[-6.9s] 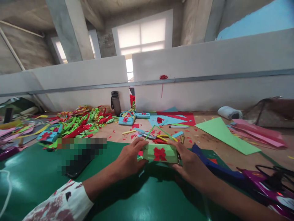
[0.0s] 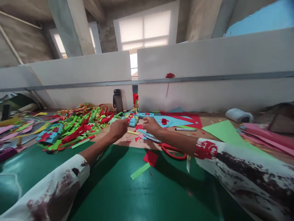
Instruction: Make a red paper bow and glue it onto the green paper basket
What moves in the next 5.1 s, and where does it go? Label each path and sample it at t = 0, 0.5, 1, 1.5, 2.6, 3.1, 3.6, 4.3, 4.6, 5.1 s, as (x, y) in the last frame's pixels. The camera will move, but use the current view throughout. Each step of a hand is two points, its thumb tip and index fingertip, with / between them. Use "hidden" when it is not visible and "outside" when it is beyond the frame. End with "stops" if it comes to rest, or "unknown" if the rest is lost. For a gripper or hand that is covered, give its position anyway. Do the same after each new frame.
light blue paper sheet: (170, 122) (170, 122) (170, 122) (170, 122) (171, 106) (172, 103) (148, 101) (153, 123) (151, 119) (153, 125)
small red paper square: (151, 158) (151, 158) (151, 158) (151, 158) (151, 158) (151, 158) (151, 158) (154, 151) (156, 148) (158, 151)
short green paper strip: (140, 171) (140, 171) (140, 171) (140, 171) (140, 171) (140, 171) (140, 171) (138, 149) stops
left hand: (128, 127)/(126, 123) (157, 142)/(155, 136) (162, 129)/(161, 125) unknown
right hand: (138, 124)/(139, 122) (198, 216)/(178, 191) (193, 190)/(186, 187) (186, 139)/(188, 138) (171, 89)/(172, 88) (176, 88)/(176, 87) (175, 123)/(176, 125) (145, 161)/(141, 152) (146, 166)/(143, 157) outside/(167, 194)

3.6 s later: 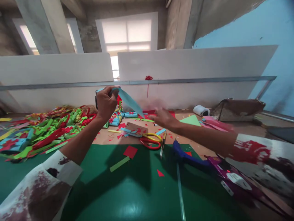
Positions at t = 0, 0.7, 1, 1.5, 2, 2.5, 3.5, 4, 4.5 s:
light blue paper sheet: (126, 99) (132, 119) (130, 115) (132, 121) (132, 123) (130, 117) (144, 142) (143, 138) (143, 134)
small red paper square: (130, 152) (132, 143) (133, 139) (133, 141) (133, 141) (133, 141) hidden hidden hidden
short green paper strip: (119, 164) (118, 144) (116, 143) (116, 143) (116, 143) (116, 143) hidden hidden hidden
blue glue gun: (188, 157) (188, 157) (188, 157) (188, 157) (188, 157) (188, 157) (188, 157) (178, 143) (193, 144)
left hand: (116, 92)/(118, 91) (119, 107)/(122, 104) (120, 109)/(122, 105) (125, 115)/(128, 110) (125, 115)/(127, 111) (123, 114)/(126, 109) (124, 142)/(124, 135) unknown
right hand: (149, 117)/(150, 119) (125, 154)/(122, 147) (125, 157)/(123, 150) (146, 211)/(141, 177) (153, 159)/(149, 150) unknown

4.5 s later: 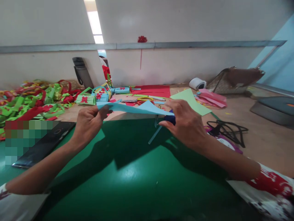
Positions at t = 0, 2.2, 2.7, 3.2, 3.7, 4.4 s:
light blue paper sheet: (136, 109) (135, 133) (134, 134) (128, 134) (139, 146) (142, 156)
left hand: (111, 107)/(112, 115) (105, 139)/(111, 136) (99, 140)/(108, 141) unknown
right hand: (160, 120)/(162, 107) (185, 127)/(181, 130) (155, 147)/(154, 141) (177, 146)/(168, 150) (164, 167)/(174, 175) (176, 172)/(173, 169)

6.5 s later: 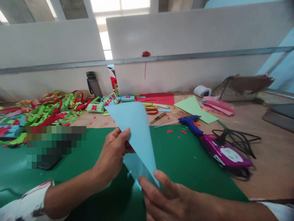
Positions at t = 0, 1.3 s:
light blue paper sheet: (137, 138) (137, 154)
left hand: (131, 128)/(133, 133) (134, 162)/(127, 168)
right hand: (147, 214)/(148, 212) (171, 168)/(168, 168)

